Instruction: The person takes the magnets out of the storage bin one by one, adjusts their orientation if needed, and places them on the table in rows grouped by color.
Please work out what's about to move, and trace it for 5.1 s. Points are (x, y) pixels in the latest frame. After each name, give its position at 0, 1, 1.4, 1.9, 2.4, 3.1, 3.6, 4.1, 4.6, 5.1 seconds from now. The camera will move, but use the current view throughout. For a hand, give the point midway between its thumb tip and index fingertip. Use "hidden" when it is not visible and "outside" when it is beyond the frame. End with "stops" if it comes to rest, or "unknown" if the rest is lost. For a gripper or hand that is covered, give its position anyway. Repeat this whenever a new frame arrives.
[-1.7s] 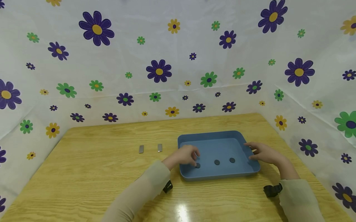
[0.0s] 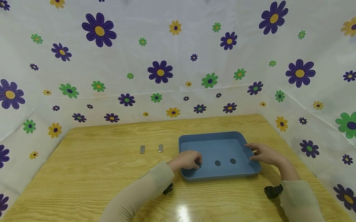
dark round magnet: (199, 164) (199, 160) (197, 152) (186, 147) (172, 152) (164, 161) (164, 163) stops
left hand: (200, 165) (201, 158) (200, 153) (191, 147) (175, 152) (167, 161) (166, 163) (166, 162) (170, 152) (185, 147)

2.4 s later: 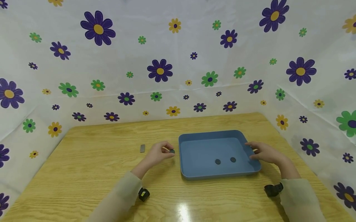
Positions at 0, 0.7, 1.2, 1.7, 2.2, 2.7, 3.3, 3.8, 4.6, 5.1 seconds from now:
dark round magnet: (172, 151) (164, 160) (164, 161) stops
left hand: (175, 151) (167, 160) (166, 161) (166, 160) (170, 151) (185, 146) (205, 147) (216, 149) (219, 155) (219, 158)

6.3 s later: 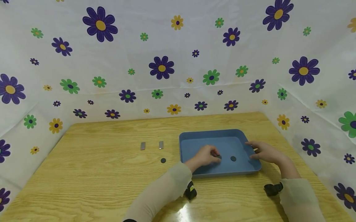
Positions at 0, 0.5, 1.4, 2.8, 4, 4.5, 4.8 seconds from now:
dark round magnet: (219, 157) (219, 148) (186, 154) (151, 160) stops
left hand: (220, 157) (220, 149) (189, 153) (154, 160) (155, 157) (172, 147) (187, 142)

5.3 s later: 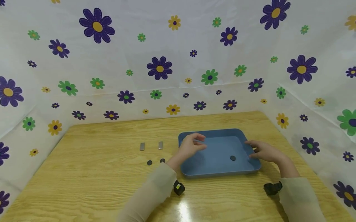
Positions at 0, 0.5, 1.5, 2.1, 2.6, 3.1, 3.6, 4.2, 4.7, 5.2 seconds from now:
dark round magnet: (233, 158) (233, 158) (233, 158) (233, 158) (232, 159) (234, 155) (225, 148) (185, 147) (149, 154) (139, 160)
left hand: (207, 141) (222, 144) (232, 154) (233, 158) (233, 159) (234, 156) (226, 149) (187, 147) (153, 154) (142, 160)

